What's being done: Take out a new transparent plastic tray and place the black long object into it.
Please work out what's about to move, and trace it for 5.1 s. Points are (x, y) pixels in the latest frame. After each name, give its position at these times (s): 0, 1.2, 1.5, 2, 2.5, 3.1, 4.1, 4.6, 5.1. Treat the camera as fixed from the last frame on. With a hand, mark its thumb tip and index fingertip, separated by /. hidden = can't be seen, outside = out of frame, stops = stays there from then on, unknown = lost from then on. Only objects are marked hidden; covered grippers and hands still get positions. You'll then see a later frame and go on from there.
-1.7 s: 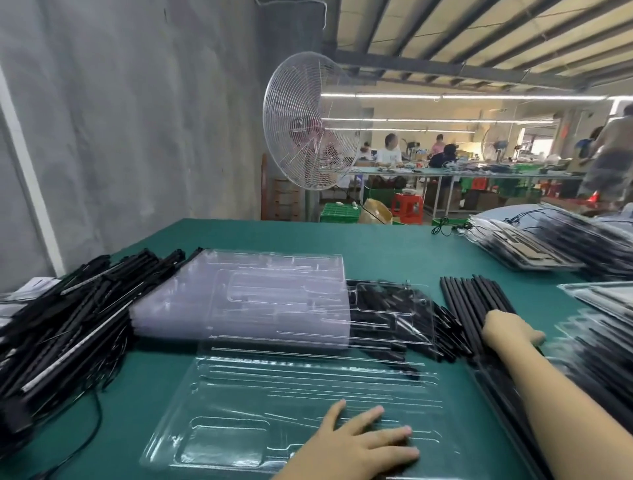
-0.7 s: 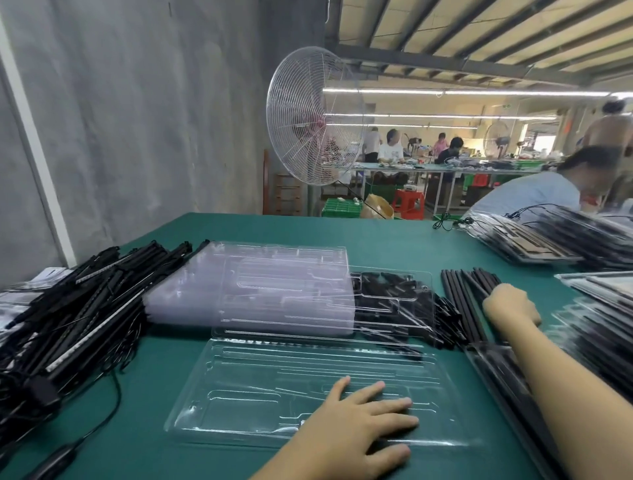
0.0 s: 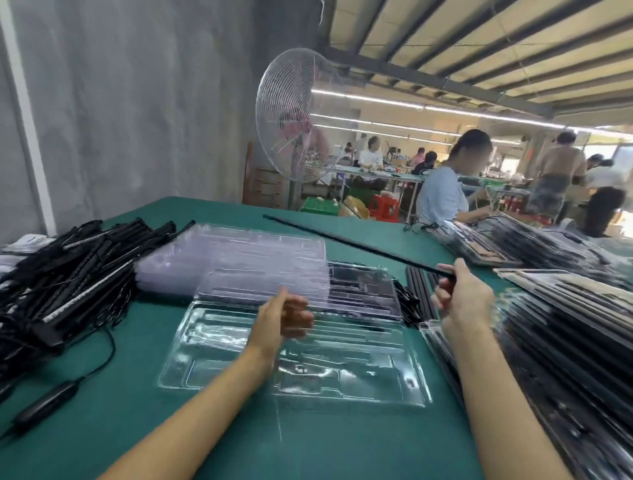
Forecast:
clear plastic clamshell tray: (302, 336) (302, 336) (302, 336) (302, 336) (303, 336) (299, 337) (276, 339) (284, 337) (286, 337)
long black rod: (361, 246) (289, 325) (312, 326) (307, 328) (298, 324) (282, 322) stops
short black pointed stake: hidden hidden hidden hidden hidden hidden hidden (395, 343) (320, 352)
left hand: (284, 287)/(308, 307) (314, 328)/(309, 325) (276, 337)/(271, 327) (261, 327)/(265, 325) (200, 303)/(212, 303) (218, 315)/(207, 320) (189, 312)/(186, 307) (200, 310)/(194, 304) (202, 312)/(195, 308)
right hand: (455, 258)/(439, 268) (376, 318)/(371, 316) (377, 329)/(382, 327) (368, 343)/(374, 338) (372, 334)/(376, 335) (391, 309)/(385, 311) (394, 323)/(388, 316) (372, 321)/(362, 315) (342, 356)/(333, 352)

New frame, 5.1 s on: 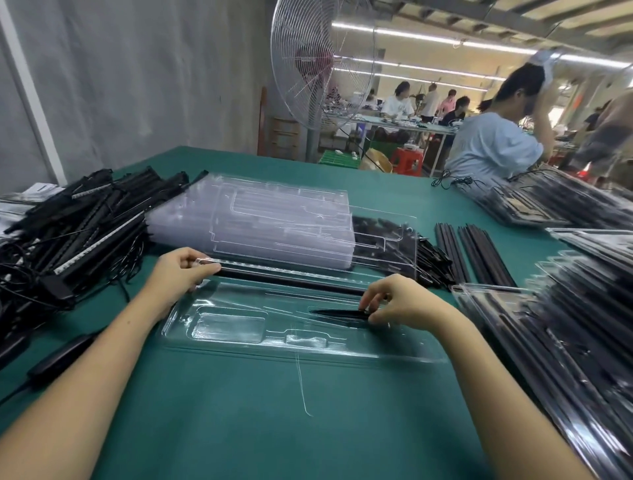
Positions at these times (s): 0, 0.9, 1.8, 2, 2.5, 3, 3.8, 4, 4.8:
clear plastic clamshell tray: (309, 297) (300, 299) (301, 299) (301, 300) (306, 302) (330, 300) stops
short black pointed stake: (346, 315) (358, 324) stops
short black pointed stake: hidden (474, 358) (453, 364) (456, 369) hidden hidden hidden hidden hidden
left hand: (219, 268)/(211, 263) (211, 265)/(207, 258) (213, 267)/(208, 261) (214, 267)/(209, 261) (219, 271)/(212, 266) (243, 268)/(234, 262) (91, 256)/(82, 239) (109, 256)/(75, 248) (80, 165)/(88, 185)
right hand: (369, 319)/(359, 314) (464, 320)/(461, 308) (454, 319)/(450, 307) (449, 327)/(450, 322) (450, 240)/(448, 234) (444, 241)/(455, 229) (402, 294)/(406, 270) (401, 295)/(407, 268) (406, 282)/(402, 272)

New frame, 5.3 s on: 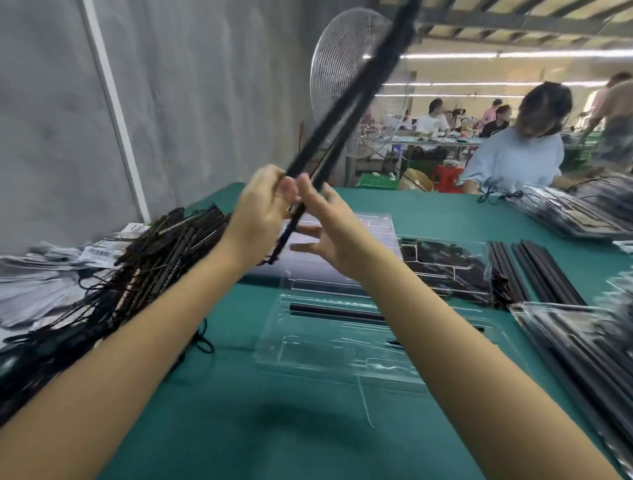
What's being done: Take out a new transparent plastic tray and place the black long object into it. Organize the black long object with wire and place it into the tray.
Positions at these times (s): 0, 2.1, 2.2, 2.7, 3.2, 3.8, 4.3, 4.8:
black folding LED lamp with cable: (341, 124) (407, 152) (346, 202) (233, 291) (254, 235) (426, 173) (445, 151) (467, 125)
left hand: (290, 176)/(294, 191) (197, 282)/(167, 304) (203, 293)/(181, 303) (190, 347)/(211, 294) (179, 343)/(195, 253) (173, 319)/(175, 322) (133, 285)/(157, 283) (244, 258)/(259, 256)
right hand: (290, 181)/(298, 186) (428, 198)/(429, 182) (365, 241)/(364, 231) (219, 301)/(220, 289) (237, 242)/(239, 226) (395, 180)/(408, 175) unknown

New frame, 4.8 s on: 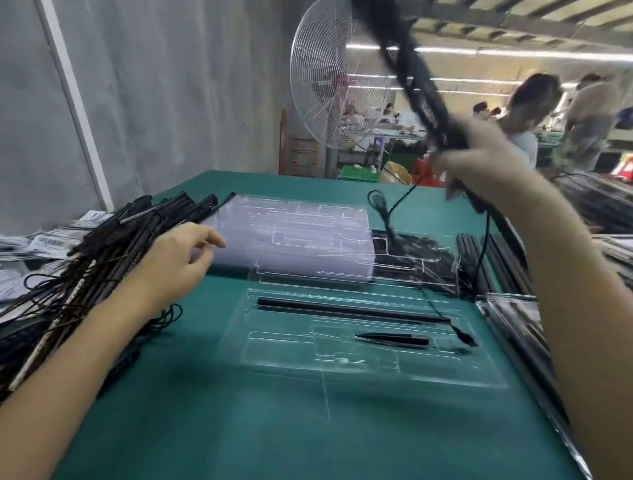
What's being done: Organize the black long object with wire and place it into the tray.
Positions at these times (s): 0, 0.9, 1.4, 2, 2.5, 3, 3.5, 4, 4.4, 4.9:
black folding LED lamp with cable: (435, 114) (364, 300) (319, 304) (317, 287) (320, 281) (310, 301) (307, 297) (297, 290) (330, 292) (377, 322)
left hand: (207, 248)/(223, 247) (339, 293)/(300, 302) (285, 295)/(257, 310) (290, 274)/(276, 301) (291, 276)/(283, 304) (275, 292)/(261, 313) (276, 286)/(251, 307) (268, 275)/(254, 300) (280, 286)/(269, 306) (310, 340)/(310, 276)
right hand: (429, 163)/(425, 141) (381, 294)/(387, 294) (461, 226)/(450, 225) (481, 273)/(481, 260) (473, 277)/(469, 285) (419, 278)/(429, 274) (447, 197)/(448, 214) (436, 268)/(433, 276) (421, 238)/(425, 250) (463, 192)/(462, 203)

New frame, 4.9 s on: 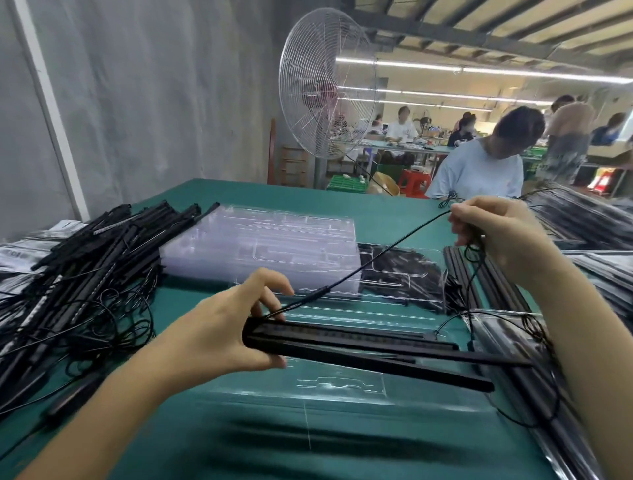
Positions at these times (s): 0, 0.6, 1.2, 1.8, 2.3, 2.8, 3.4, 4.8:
black folding LED lamp with cable: (361, 346) (334, 342) (331, 341) (331, 341) (335, 343) (330, 340) (329, 342) (326, 345)
left hand: (289, 367)/(289, 298) (270, 371)/(277, 310) (264, 359)/(268, 325) (258, 325)/(260, 325) (266, 338)/(279, 325) (260, 336)/(270, 323) (316, 341)/(330, 321) (325, 376)/(339, 342)
right hand: (448, 208)/(448, 220) (415, 239)/(415, 251) (407, 263)/(406, 276) (409, 277)/(411, 285) (427, 290)/(437, 281) (438, 322)/(416, 320) (444, 326)/(428, 319) (409, 374)/(408, 369)

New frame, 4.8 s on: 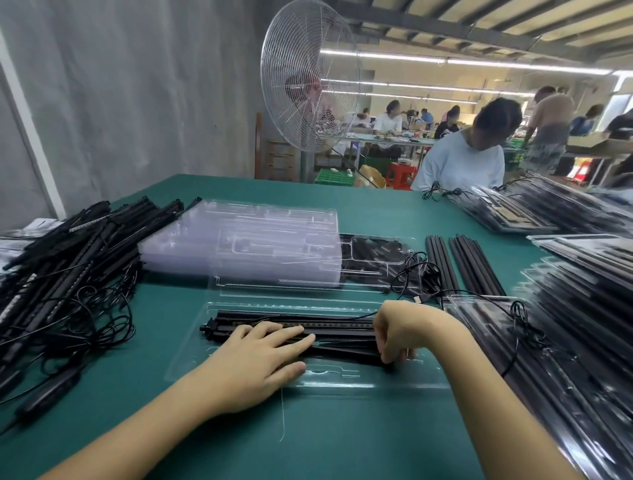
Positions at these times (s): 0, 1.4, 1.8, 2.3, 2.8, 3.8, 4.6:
left hand: (304, 363)/(319, 331) (255, 364)/(278, 334) (248, 357)/(272, 332) (244, 353)/(269, 328) (247, 358)/(258, 309) (243, 339)/(260, 310) (257, 342)/(265, 324)
right hand: (388, 358)/(386, 354) (380, 364)/(394, 346) (432, 273)/(429, 273) (429, 262)/(439, 268) (471, 322)/(491, 328) (473, 355)/(486, 348) (469, 357)/(486, 355)

